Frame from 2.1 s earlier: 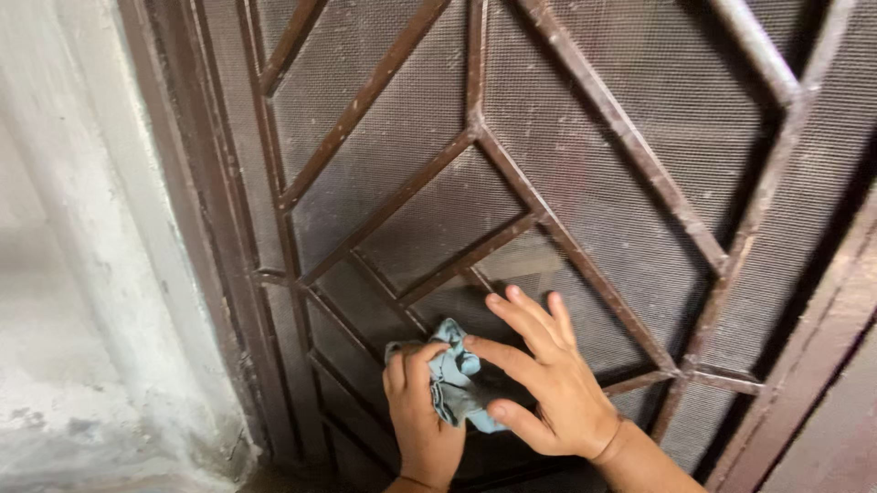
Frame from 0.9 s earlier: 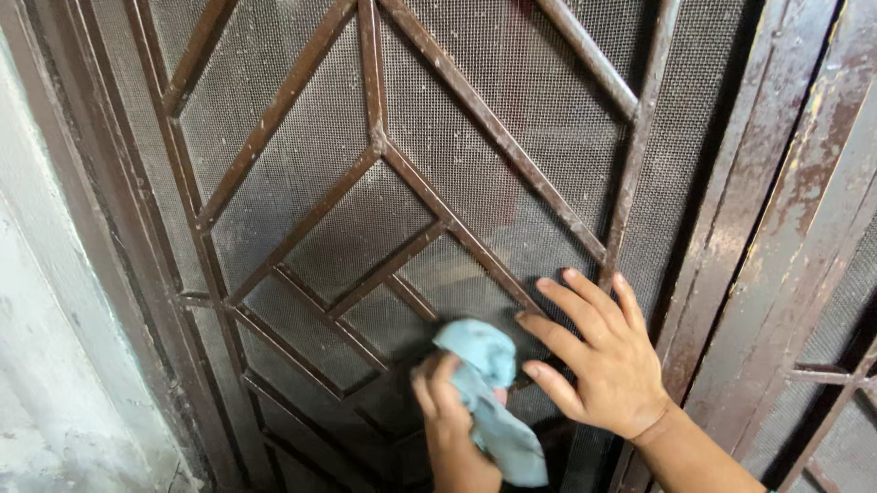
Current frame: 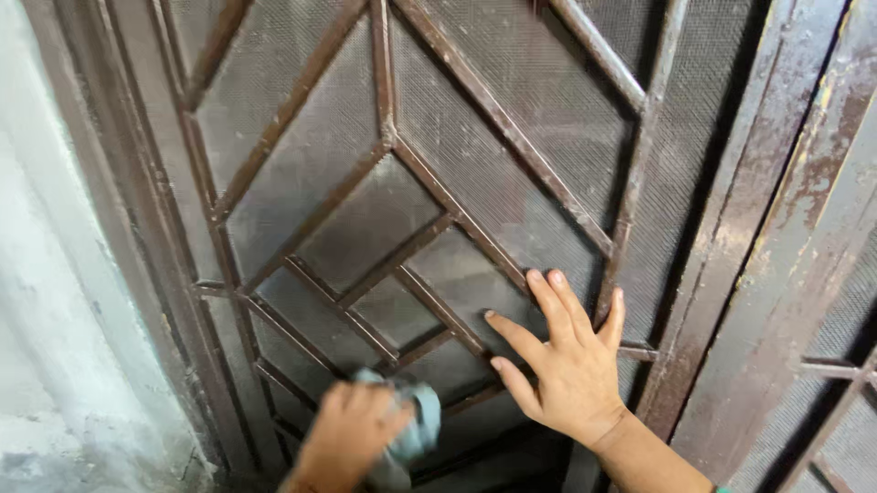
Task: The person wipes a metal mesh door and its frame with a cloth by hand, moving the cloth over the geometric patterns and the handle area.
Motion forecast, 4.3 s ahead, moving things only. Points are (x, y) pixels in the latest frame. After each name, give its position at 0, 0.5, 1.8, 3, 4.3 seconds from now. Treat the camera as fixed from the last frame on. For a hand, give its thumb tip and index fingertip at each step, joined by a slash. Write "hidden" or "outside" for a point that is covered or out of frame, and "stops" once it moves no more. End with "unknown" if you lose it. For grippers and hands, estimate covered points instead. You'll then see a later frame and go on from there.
light blue cloth: (404, 422) (377, 407) (507, 353) (527, 386) (500, 413)
left hand: (385, 426)/(407, 407) (373, 451)/(391, 405) (498, 390)/(494, 330) (451, 389)/(465, 325) (443, 439)/(437, 356)
right hand: (497, 360)/(493, 316) (484, 368)/(489, 314) (505, 410)/(493, 353) (548, 442)/(520, 428) (506, 460)/(501, 441)

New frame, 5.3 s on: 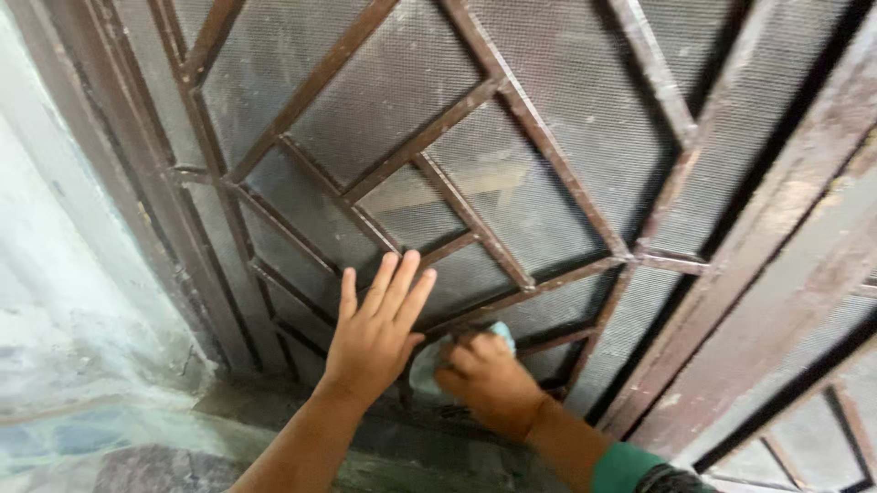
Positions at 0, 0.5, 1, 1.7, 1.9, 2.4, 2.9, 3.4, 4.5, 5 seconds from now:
light blue cloth: (463, 351) (446, 355) (487, 362) (506, 373) (477, 385) (439, 394) (478, 378) (549, 324) (537, 441) (506, 423)
left hand: (420, 339)/(429, 272) (420, 335)/(433, 277) (404, 401)/(411, 326) (418, 392)/(411, 323) (417, 391)/(411, 328) (404, 397)/(408, 326) (448, 377)/(412, 323) (496, 369)/(444, 310) (503, 379)/(488, 310) (471, 386)/(462, 320)
right hand: (460, 394)/(438, 377) (414, 417)/(394, 395) (502, 406)/(488, 393) (521, 408)/(508, 395) (488, 432)/(473, 418) (414, 438)/(406, 420) (462, 424)/(456, 419) (555, 357)/(554, 358) (559, 476)/(543, 444) (507, 473)/(500, 459)

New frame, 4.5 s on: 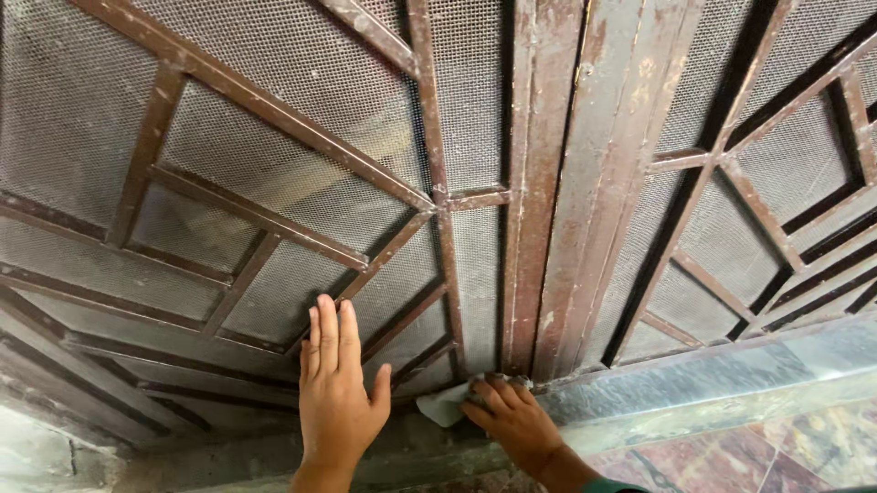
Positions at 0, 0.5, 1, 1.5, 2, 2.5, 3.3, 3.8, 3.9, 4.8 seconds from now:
light blue cloth: (459, 400) (422, 397) (420, 407) (381, 412) (429, 416) (427, 425) (265, 371) (204, 372) (165, 353) (191, 351)
left hand: (384, 365)/(341, 305) (362, 381)/(328, 321) (339, 384)/(303, 336) (338, 392)/(303, 340) (349, 392)/(305, 339) (325, 396)/(300, 338) (216, 373)/(209, 357) (219, 340)/(178, 327) (141, 329)/(93, 330) (193, 340)/(157, 331)
right hand: (488, 424)/(463, 402) (433, 444)/(423, 434) (432, 423)/(420, 413) (369, 470)/(341, 456) (453, 439)/(429, 411) (443, 429)/(420, 399) (285, 385)/(248, 367) (168, 331)/(150, 250) (164, 316)/(143, 228) (276, 287)/(218, 252)

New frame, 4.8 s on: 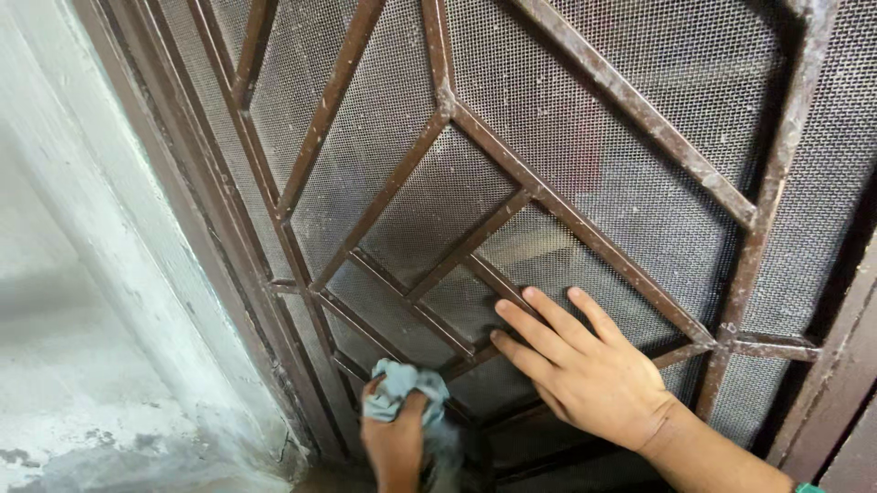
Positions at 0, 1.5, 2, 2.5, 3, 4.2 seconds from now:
light blue cloth: (411, 400) (315, 333) (283, 379) (260, 324) (257, 346) (265, 360)
left hand: (416, 390)/(392, 373) (336, 345)/(300, 317) (285, 369)/(258, 360) (281, 322)/(239, 297) (301, 332)/(260, 303) (299, 347)/(250, 335)
right hand: (532, 378)/(499, 335) (520, 376)/(495, 335) (450, 425)/(410, 383) (402, 449)/(384, 413) (395, 465)/(378, 422) (388, 472)/(369, 427)

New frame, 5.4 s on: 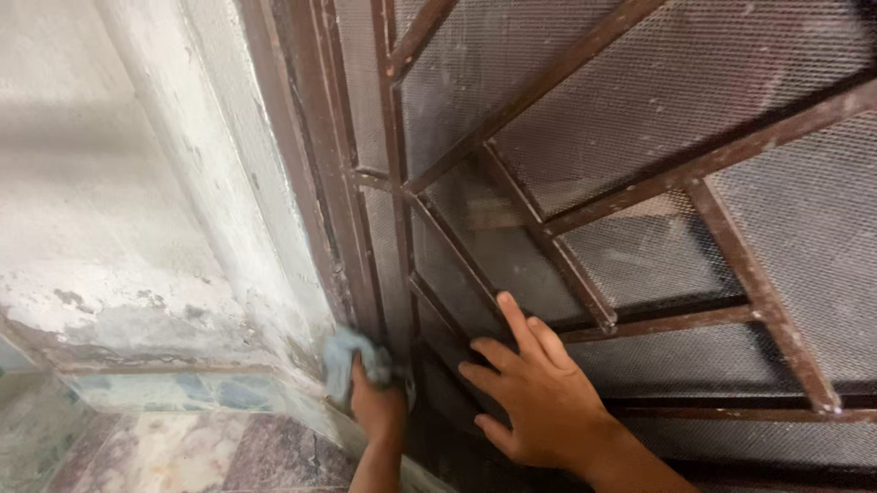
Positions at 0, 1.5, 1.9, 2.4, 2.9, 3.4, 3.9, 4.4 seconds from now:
light blue cloth: (359, 364) (377, 283) (390, 374) (388, 396) (403, 406) (408, 362) (466, 459) (433, 421)
left hand: (395, 382)/(355, 354) (427, 285)/(391, 251) (429, 399)/(400, 353) (423, 410)/(391, 372) (408, 402)/(388, 377) (453, 396)/(435, 339) (531, 482)/(508, 433) (446, 447)/(421, 396)
right hand: (478, 426)/(462, 367) (481, 433)/(469, 375) (484, 430)/(471, 373) (483, 423)/(472, 368) (488, 446)/(467, 383) (542, 400)/(516, 362) (540, 475)/(503, 418) (549, 411)/(525, 379)

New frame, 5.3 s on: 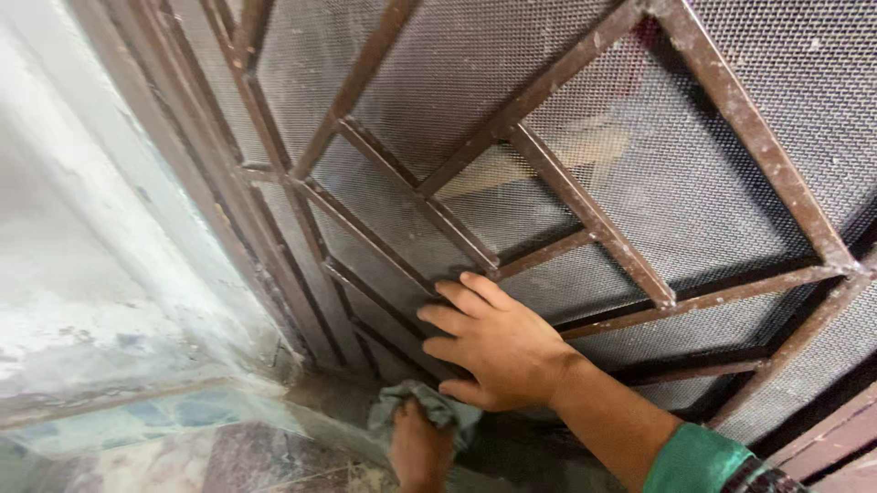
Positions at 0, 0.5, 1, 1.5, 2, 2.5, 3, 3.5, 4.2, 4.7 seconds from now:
light blue cloth: (422, 411) (385, 404) (466, 441) (351, 399) (326, 389) (413, 416) (326, 385) (397, 411) (600, 475) (522, 448)
left hand: (451, 424)/(417, 406) (379, 395)/(351, 386) (485, 447)/(461, 420) (334, 377)/(330, 381) (351, 372)/(327, 371) (405, 392)/(384, 397) (329, 357)/(313, 359) (438, 401)/(403, 406) (507, 398)/(499, 394) (543, 403)/(531, 385)
right hand: (445, 394)/(432, 348) (441, 396)/(429, 355) (445, 402)/(435, 358) (444, 395)/(432, 357) (438, 398)/(427, 350) (439, 399)/(432, 356) (439, 397)/(433, 354) (442, 406)/(436, 360) (513, 463)/(498, 429) (556, 436)/(534, 367)

